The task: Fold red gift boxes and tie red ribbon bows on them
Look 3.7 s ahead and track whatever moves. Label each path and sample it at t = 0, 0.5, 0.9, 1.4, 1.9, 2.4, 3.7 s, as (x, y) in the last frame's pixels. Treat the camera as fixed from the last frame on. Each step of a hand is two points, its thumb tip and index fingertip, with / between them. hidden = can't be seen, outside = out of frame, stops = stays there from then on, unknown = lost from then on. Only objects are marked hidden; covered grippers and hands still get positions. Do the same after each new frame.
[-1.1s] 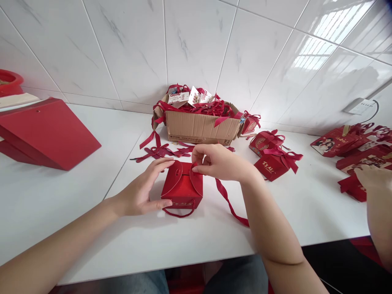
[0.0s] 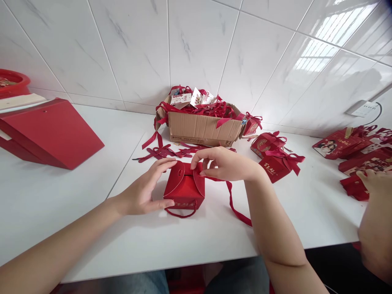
red satin ribbon: (231, 198) (227, 202) (227, 201) (227, 201) (227, 201) (216, 190) (205, 199)
left hand: (173, 198)/(178, 163) (173, 209)/(181, 168) (173, 209)/(181, 169) (173, 208)/(181, 169) (173, 208)/(181, 168) (172, 207)/(181, 168) (165, 189)/(174, 163)
right hand: (206, 173)/(193, 173) (207, 177)/(195, 183) (208, 183)/(199, 183) (202, 172)/(198, 176) (201, 175)/(196, 184) (269, 137)/(275, 124) (185, 166)/(191, 162)

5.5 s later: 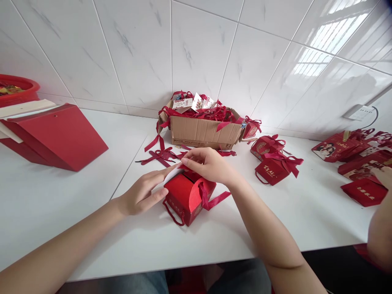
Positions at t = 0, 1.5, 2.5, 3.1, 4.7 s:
small red gift box with cord handle: (188, 196) (190, 196) (195, 186) (193, 184) (200, 183)
red satin ribbon: (205, 198) (200, 182) (184, 161) (182, 162) (197, 164)
left hand: (166, 189)/(180, 173) (145, 148)/(148, 143) (151, 159)/(150, 166) (150, 157)/(154, 165) (173, 101)/(166, 103)
right hand: (181, 160)/(183, 167) (185, 160)/(192, 170) (193, 151)/(196, 155) (213, 180)/(216, 179) (259, 126)/(259, 129)

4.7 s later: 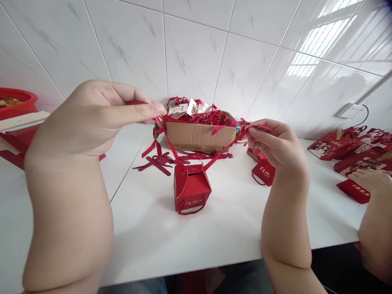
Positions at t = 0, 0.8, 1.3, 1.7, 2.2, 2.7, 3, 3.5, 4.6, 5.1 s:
red satin ribbon: (190, 169) (188, 166) (191, 165) (190, 165) (192, 162) (203, 144) (202, 153) (214, 144) (213, 141) (209, 143)
left hand: (164, 112)/(157, 113) (185, 101)/(162, 79) (200, 100)/(188, 94) (191, 95)/(187, 90) (203, 103)/(201, 100) (219, 121)/(220, 115) (227, 127)/(218, 122) (218, 121)/(219, 115) unknown
right hand: (248, 130)/(248, 133) (248, 116)/(249, 127) (242, 112)/(239, 121) (246, 112)/(247, 123) (228, 118)/(226, 121) (209, 136)/(205, 133) (203, 145)/(204, 140) (217, 130)/(214, 131) (220, 133)/(213, 144) (218, 138)/(209, 146)

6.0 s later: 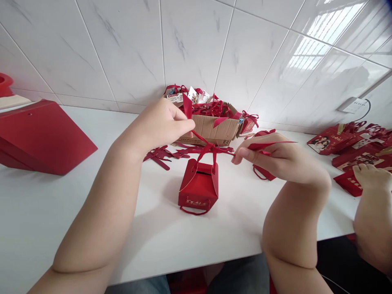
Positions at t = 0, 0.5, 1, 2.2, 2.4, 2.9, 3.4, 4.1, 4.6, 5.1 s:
small red gift box with cord handle: (198, 186) (198, 182) (200, 168) (202, 168) stops
red satin ribbon: (211, 148) (205, 158) (204, 152) (202, 155) (202, 155) (204, 155) stops
left hand: (190, 128)/(167, 128) (165, 136)/(150, 133) (167, 132)/(166, 138) (178, 143)/(173, 140) (200, 161)/(193, 151) (201, 173)/(196, 156) (202, 167)/(195, 161) (195, 160)/(189, 160) (193, 158)/(187, 157) unknown
right hand: (236, 153)/(238, 168) (237, 162)/(256, 179) (240, 155)/(254, 171) (253, 127)/(258, 122) (233, 134)/(234, 124) (213, 167)/(208, 153) (213, 167)/(208, 159) (216, 158)/(218, 160) (215, 158)/(218, 160) (219, 161)/(220, 160)

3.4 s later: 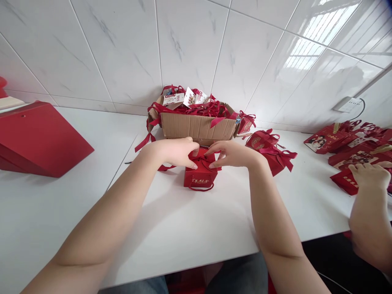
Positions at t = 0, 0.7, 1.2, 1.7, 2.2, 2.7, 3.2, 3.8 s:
red satin ribbon: (202, 158) (202, 158) (201, 157) (203, 158) (203, 158) (205, 160) (207, 151) (208, 153)
left hand: (199, 168)/(192, 161) (192, 161)/(186, 161) (190, 158)/(185, 158) unknown
right hand: (210, 167)/(205, 159) (213, 159)/(215, 160) (212, 158)/(215, 161) (216, 162)/(217, 160) (215, 169)/(226, 168) (222, 176)/(224, 175) (218, 154)/(210, 152) (212, 156)/(204, 148)

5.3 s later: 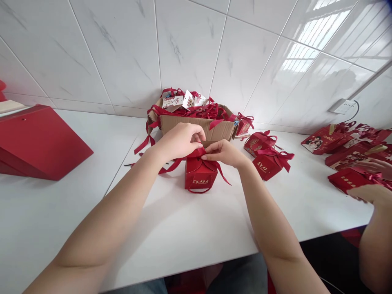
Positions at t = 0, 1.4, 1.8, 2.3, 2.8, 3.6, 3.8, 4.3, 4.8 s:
red satin ribbon: (201, 154) (209, 151) (210, 153) (207, 156) (208, 156) (213, 152) stops
left hand: (200, 145)/(203, 143) (209, 155)/(207, 144) (201, 162)/(196, 162) (199, 162)/(195, 160) (198, 161)/(198, 160) (215, 146)/(211, 142) (217, 157)/(210, 155) (210, 157)/(208, 157) (208, 157)/(208, 157)
right hand: (202, 159)/(202, 158) (211, 156)/(210, 156) (214, 155)/(215, 158) (211, 158)/(210, 159) (212, 158)/(209, 155) (211, 156)/(208, 164) (212, 156)/(209, 163) (213, 156)/(219, 152) (212, 157)/(210, 155)

